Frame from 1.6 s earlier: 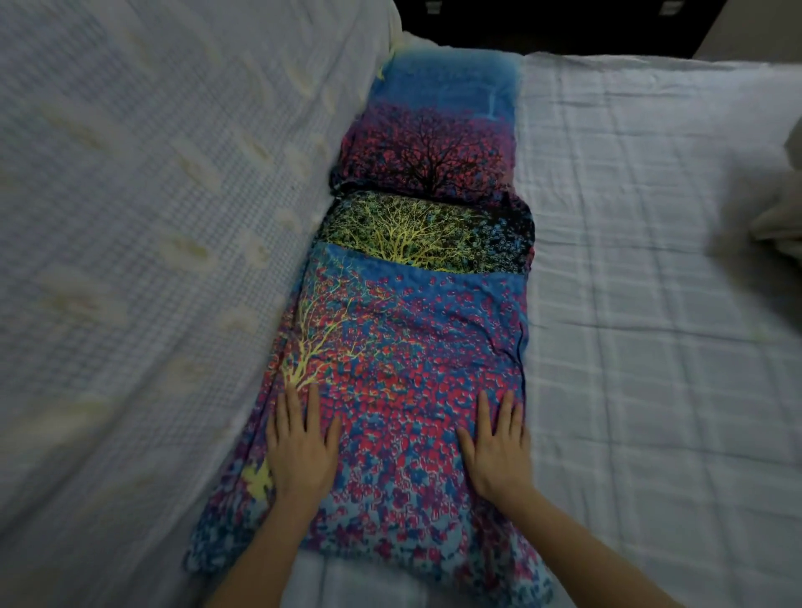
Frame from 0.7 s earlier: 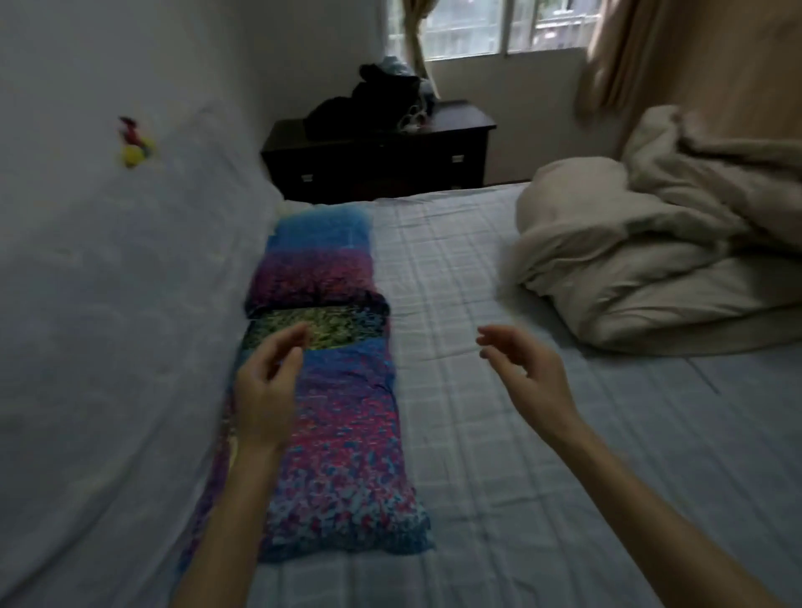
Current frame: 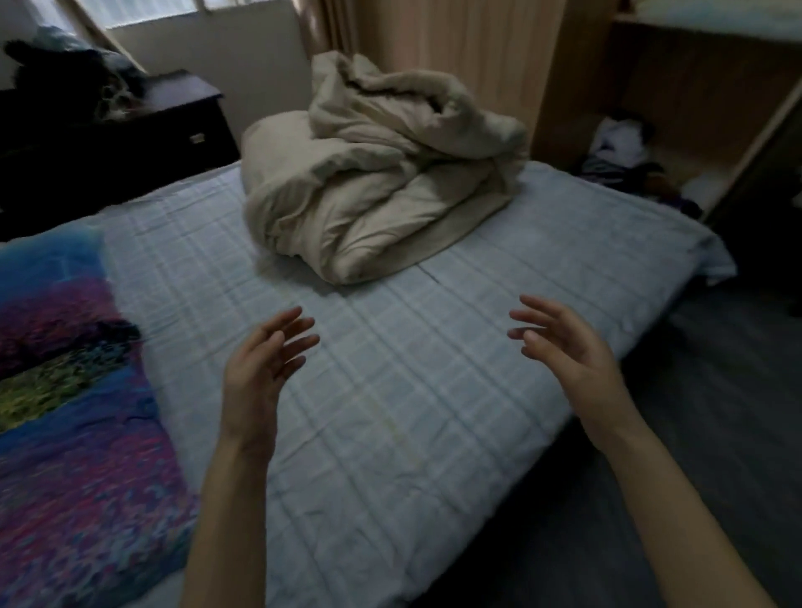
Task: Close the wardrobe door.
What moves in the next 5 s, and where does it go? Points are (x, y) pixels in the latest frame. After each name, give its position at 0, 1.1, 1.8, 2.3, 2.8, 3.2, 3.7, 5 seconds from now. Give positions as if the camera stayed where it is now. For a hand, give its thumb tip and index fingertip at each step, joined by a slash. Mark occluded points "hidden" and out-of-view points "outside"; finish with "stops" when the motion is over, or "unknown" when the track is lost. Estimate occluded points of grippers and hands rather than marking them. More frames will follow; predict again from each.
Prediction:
wooden wardrobe door with red tassel: (759, 150) (759, 150) (759, 150) (759, 150) (759, 150) (759, 150) (759, 150) (766, 10)
left hand: (282, 331)/(302, 308) (769, 192)/(786, 180) outside outside outside outside outside outside
right hand: (518, 333)/(516, 298) outside outside outside outside outside outside outside

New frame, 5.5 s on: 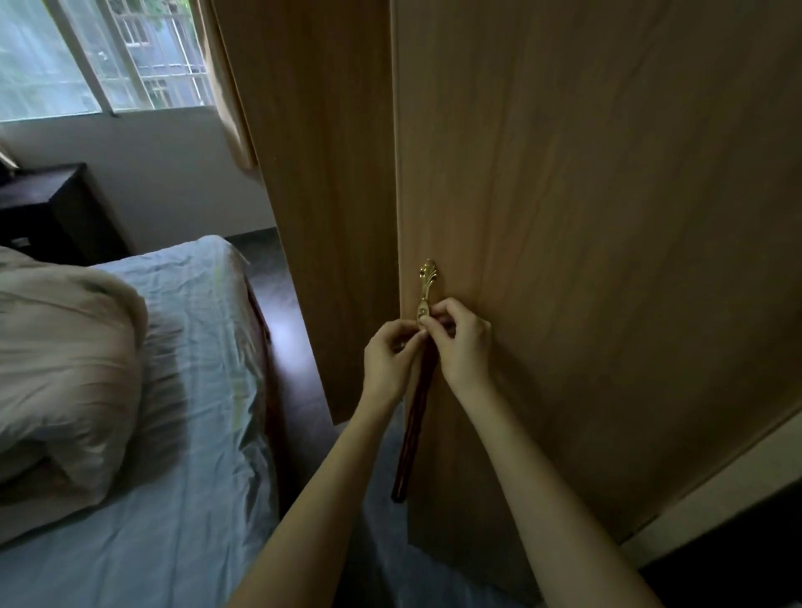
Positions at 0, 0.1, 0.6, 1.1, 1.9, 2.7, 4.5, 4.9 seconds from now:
wooden wardrobe door with red tassel: (570, 276) (581, 270) (631, 263) (680, 265) (700, 261) (504, 262) stops
wooden wardrobe door with plain brass handle: (326, 194) (326, 194) (326, 194) (326, 194) (326, 194) (326, 194) (357, 138) (376, 142)
left hand: (424, 333)/(429, 328) (432, 314)/(436, 309) (476, 267)/(482, 269) (509, 249)/(517, 249) (483, 248)/(493, 243) (321, 247)/(329, 240) (290, 224)/(297, 222) (329, 231)/(336, 217)
right hand: (424, 316)/(423, 316) (433, 297)/(432, 295) (481, 251)/(482, 252) (514, 237)/(517, 238) (526, 234)/(525, 240) (357, 247)/(358, 238) (277, 228)/(277, 219) (322, 246)/(317, 238)

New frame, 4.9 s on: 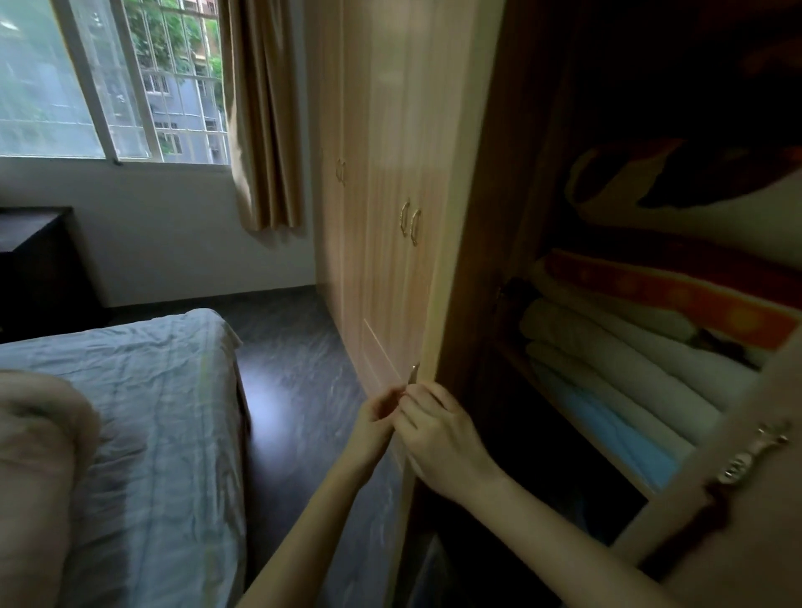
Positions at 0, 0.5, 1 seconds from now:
wooden wardrobe door with plain brass handle: (470, 276) (541, 324) (573, 306)
left hand: (406, 409)/(420, 389) (544, 439)/(543, 430) (609, 434)/(612, 437)
right hand: (404, 450)/(395, 432) (564, 473)/(558, 424) (614, 488)/(622, 429)

